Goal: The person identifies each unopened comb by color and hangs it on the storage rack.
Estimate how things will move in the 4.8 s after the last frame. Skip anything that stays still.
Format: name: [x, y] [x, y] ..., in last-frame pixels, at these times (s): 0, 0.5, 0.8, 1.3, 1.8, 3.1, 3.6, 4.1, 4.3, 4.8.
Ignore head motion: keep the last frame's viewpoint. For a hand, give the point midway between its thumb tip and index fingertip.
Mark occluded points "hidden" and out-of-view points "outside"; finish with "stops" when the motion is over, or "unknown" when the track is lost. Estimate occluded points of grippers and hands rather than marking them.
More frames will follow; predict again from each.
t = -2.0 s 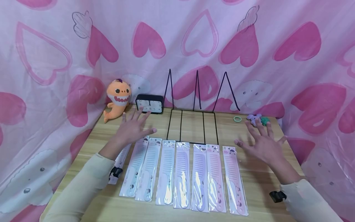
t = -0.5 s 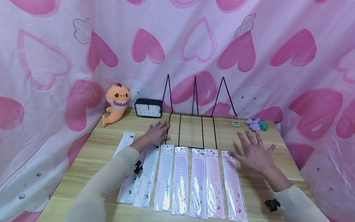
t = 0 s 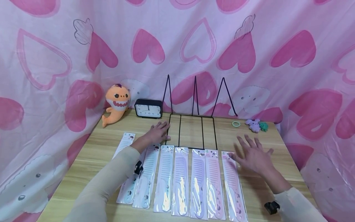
pink comb in clear packet: [234, 185] [234, 185] [234, 185] [234, 185] [234, 185] [240, 161] [234, 150] [232, 144] [232, 143] [231, 141]
right hand: [235, 146] [234, 155] [233, 158] [233, 159] [233, 157] [245, 134] [245, 128] [246, 125] [246, 123] [244, 122]

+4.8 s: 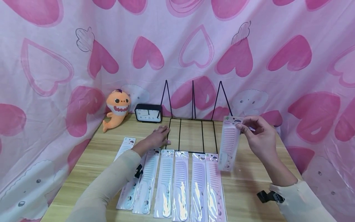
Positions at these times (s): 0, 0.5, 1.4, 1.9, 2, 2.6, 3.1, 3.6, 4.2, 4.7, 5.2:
pink comb in clear packet: [229, 144] [227, 138] [223, 125] [221, 119] [221, 119] [219, 115] [218, 113] [218, 112] [216, 108] stops
right hand: [243, 124] [240, 121] [235, 108] [233, 103] [233, 102] [232, 99] [231, 97] [230, 95] [230, 94] [228, 113] [221, 139]

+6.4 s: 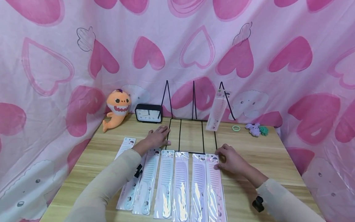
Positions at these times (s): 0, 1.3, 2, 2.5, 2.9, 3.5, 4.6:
pink comb in clear packet: [215, 187] [217, 186] [219, 178] [222, 169] [224, 159] [226, 149] [228, 144]
right hand: [215, 162] [218, 159] [220, 150] [224, 141] [232, 134] [241, 127] [243, 123]

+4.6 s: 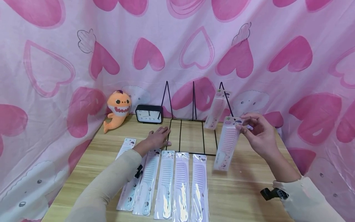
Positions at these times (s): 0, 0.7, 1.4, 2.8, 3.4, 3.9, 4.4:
pink comb in clear packet: [227, 144] [223, 131] [219, 120] [216, 112] stops
right hand: [242, 124] [236, 111] [232, 100] [233, 98] [230, 125] [214, 151] [204, 162]

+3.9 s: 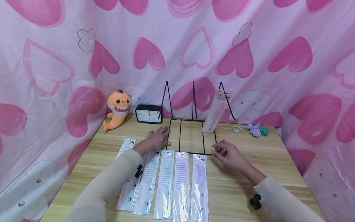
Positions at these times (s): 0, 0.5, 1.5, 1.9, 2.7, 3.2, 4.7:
purple comb in clear packet: [200, 187] [200, 187] [199, 188] [199, 188] [201, 176] [201, 162] [194, 144]
right hand: [214, 152] [204, 162] [203, 163] [203, 162] [207, 148] [209, 138] [204, 121]

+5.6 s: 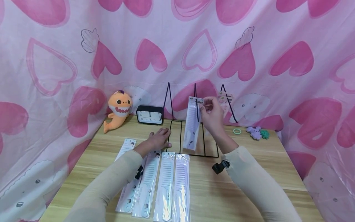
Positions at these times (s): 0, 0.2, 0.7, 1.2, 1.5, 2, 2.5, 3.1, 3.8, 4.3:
purple comb in clear packet: [192, 124] [193, 121] [193, 114] stops
right hand: [203, 103] [203, 100] [202, 98] [202, 97] [201, 97] [199, 111] [195, 135] [186, 158] [185, 162] [185, 162]

